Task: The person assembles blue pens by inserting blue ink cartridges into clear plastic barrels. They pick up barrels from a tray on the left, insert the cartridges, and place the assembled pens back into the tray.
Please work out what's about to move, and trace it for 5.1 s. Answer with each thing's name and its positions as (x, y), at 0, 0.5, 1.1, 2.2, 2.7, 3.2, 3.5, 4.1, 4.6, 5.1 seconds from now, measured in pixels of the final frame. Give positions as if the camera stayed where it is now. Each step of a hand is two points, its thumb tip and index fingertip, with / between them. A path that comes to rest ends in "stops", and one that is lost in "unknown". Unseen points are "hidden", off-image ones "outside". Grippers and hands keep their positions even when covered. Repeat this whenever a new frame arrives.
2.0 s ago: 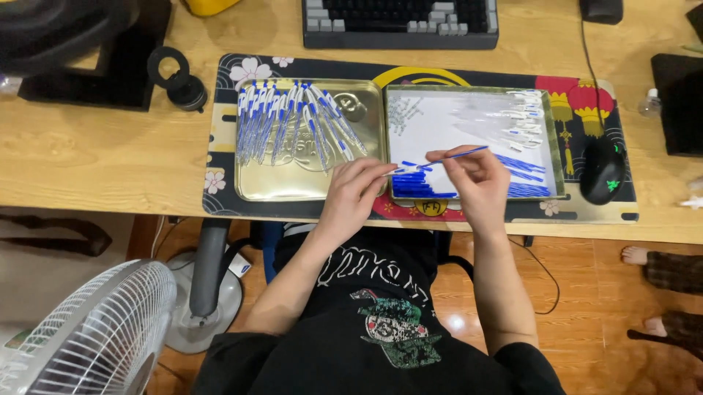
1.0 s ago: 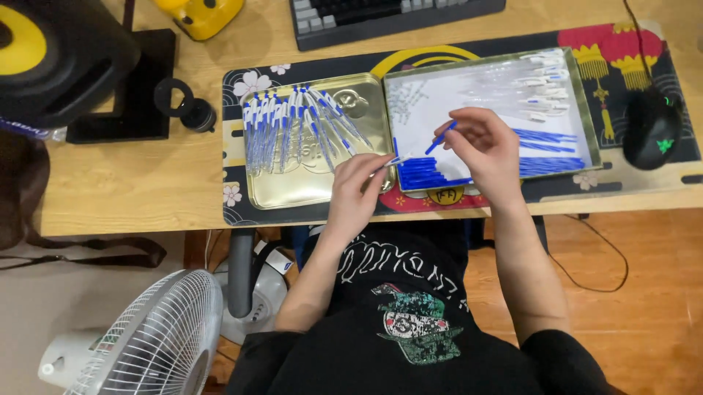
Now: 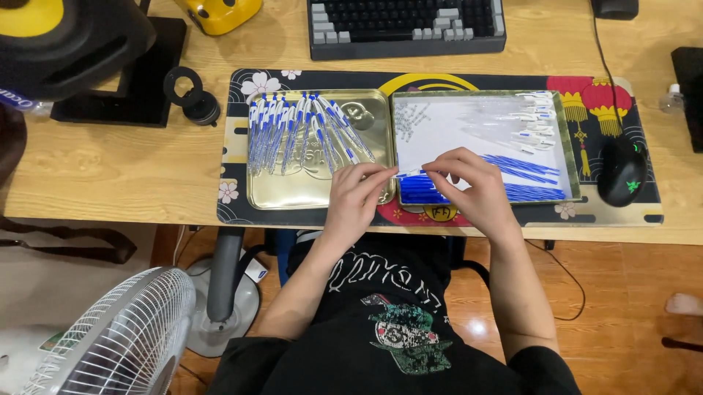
clear pen barrel with white clip: (388, 177) (394, 180) (397, 181) (382, 176) (383, 179) (388, 180) (406, 193) (372, 159) (371, 111) (373, 115)
left hand: (384, 184)/(395, 171) (386, 188)/(401, 176) (388, 190)/(405, 178) (377, 187)/(391, 170) (380, 188)/(396, 177) (380, 190)/(399, 177) (398, 200)/(416, 188) (368, 172)/(375, 159) (394, 162)/(394, 139) (390, 161)/(390, 144)
right hand: (429, 173)/(423, 168) (432, 176)/(428, 172) (430, 186)/(427, 183) (488, 183)/(490, 138) (504, 196)/(500, 145) (488, 201)/(487, 146) (482, 208)/(484, 147) (499, 199)/(500, 145) outside/(630, 381) outside

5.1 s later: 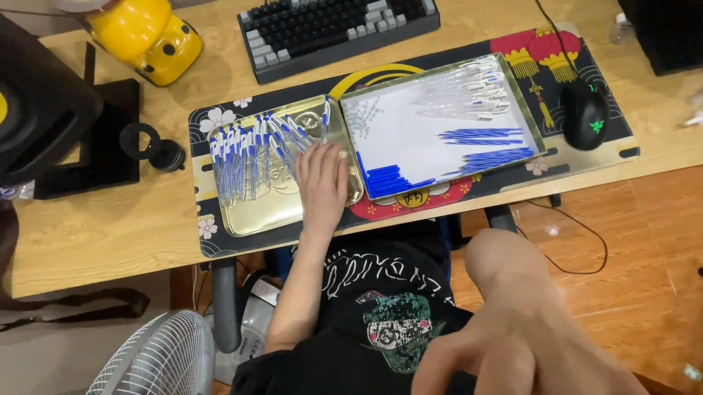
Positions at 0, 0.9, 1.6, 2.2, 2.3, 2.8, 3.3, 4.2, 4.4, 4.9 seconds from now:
clear pen barrel with white clip: hidden hidden hidden hidden hidden (436, 112) (316, 172) (348, 171) stops
left hand: (346, 162)/(341, 146) (340, 164)/(337, 148) (342, 165)/(344, 152) (343, 166)/(345, 153) (343, 166)/(344, 153) (346, 168)/(348, 155) (326, 166)/(324, 151) (351, 176)/(347, 156) stops
right hand: outside outside/(509, 393) (491, 152)/(493, 136) (474, 132)/(474, 129) (462, 121)/(461, 113) (434, 117)/(430, 109) (386, 111)/(373, 98) (366, 152)/(361, 145) (368, 154)/(361, 148) (378, 159)/(366, 141)

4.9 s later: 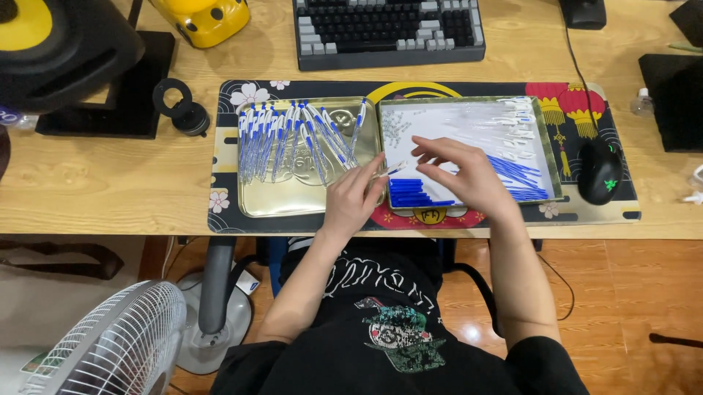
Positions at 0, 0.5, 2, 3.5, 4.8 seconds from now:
thin blue ink cartridge: hidden (469, 175) (460, 157) hidden hidden
blue pen plunger: hidden hidden hidden (411, 177) (441, 158)
left hand: (388, 179)/(385, 157) (385, 177)/(379, 170) (388, 182)/(387, 173) (381, 180)/(377, 170) (391, 175)/(391, 164)
right hand: (421, 166)/(413, 146) (483, 183)/(484, 181) (456, 160)/(455, 163) (409, 183)/(407, 171) (434, 163)/(434, 151)

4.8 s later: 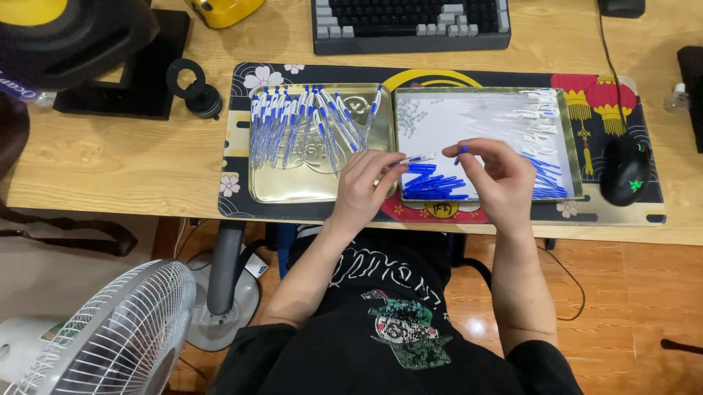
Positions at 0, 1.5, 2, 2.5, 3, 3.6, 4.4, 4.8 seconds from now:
clear pen barrel with white clip: (395, 163) (412, 164) (395, 165) (401, 174) (352, 120) (346, 100) stops
blue pen plunger: (461, 151) (444, 155) hidden hidden hidden hidden hidden hidden
left hand: (407, 167)/(407, 156) (405, 170)/(406, 158) (404, 171)/(409, 162) (414, 181)/(414, 163) (364, 125)/(355, 119) (370, 154)/(363, 150) (390, 165)/(390, 150) (404, 178)/(398, 150)
right hand: (453, 156)/(454, 144) (451, 167)/(448, 147) (476, 169)/(503, 128) (533, 131)/(511, 115) (458, 162)/(448, 151) (481, 154)/(476, 148) (517, 119)/(516, 108) (419, 162)/(415, 158)

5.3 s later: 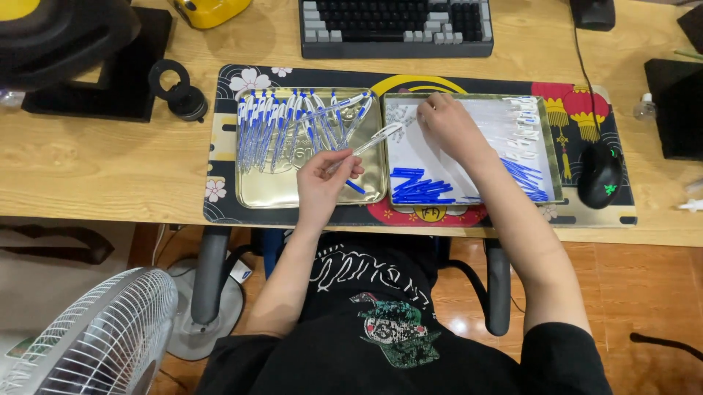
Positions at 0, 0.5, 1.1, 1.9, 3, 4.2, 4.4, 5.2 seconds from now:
clear pen barrel with white clip: (365, 146) (392, 160) (386, 165) (383, 158) (386, 167) (339, 146) (349, 149) (374, 162)
thin blue ink cartridge: hidden hidden hidden (492, 161) (517, 129) hidden hidden hidden
blue pen plunger: (355, 187) hidden hidden hidden hidden (348, 186) (397, 146) (431, 145)
left hand: (355, 161)/(353, 151) (373, 178)/(371, 168) (370, 179)/(368, 168) (378, 175)/(376, 160) (375, 177)/(380, 167) (336, 156)/(338, 144) (341, 159)/(343, 147) (359, 173)/(364, 163)
right hand: (427, 122)/(422, 113) (440, 132)/(439, 126) (436, 141)/(436, 136) (501, 171)/(504, 170) (493, 140)/(495, 131) (357, 188)/(353, 183) (389, 167)/(384, 153) (417, 150)/(421, 140)

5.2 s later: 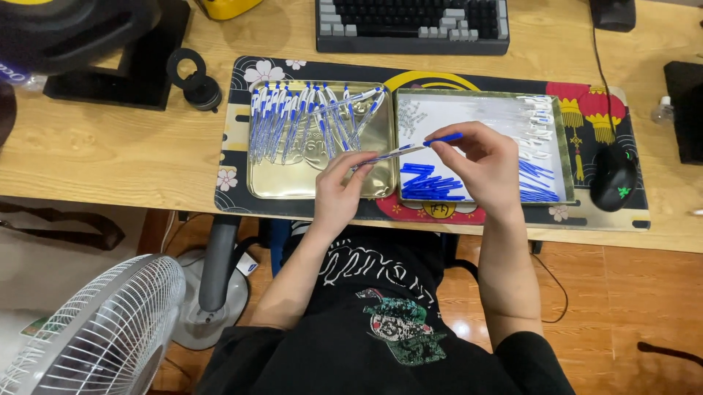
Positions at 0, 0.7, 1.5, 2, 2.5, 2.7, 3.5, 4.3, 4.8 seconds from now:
clear pen barrel with white clip: (384, 156) (400, 163) (402, 182) (364, 162) (368, 164) (389, 175) (327, 119) hidden hidden
clear pen barrel with white clip: hidden hidden hidden hidden hidden hidden hidden (417, 165) (351, 154)
blue pen plunger: (444, 139) (452, 158) hidden hidden hidden hidden hidden hidden hidden
left hand: (370, 166)/(375, 156) (376, 169)/(386, 161) (411, 189)/(410, 171) (359, 157)/(362, 157) (366, 161)/(369, 163) (391, 168)/(395, 168) (327, 139)/(339, 127) (408, 176)/(413, 147) (369, 152)/(370, 144)
right hand: (429, 144)/(434, 134) (441, 165)/(434, 154) (412, 188)/(413, 171) (502, 154)/(478, 138) (511, 163)/(492, 121) (479, 174)/(458, 128) (499, 146)/(500, 141) (425, 164)/(426, 155) (420, 141)/(413, 139)

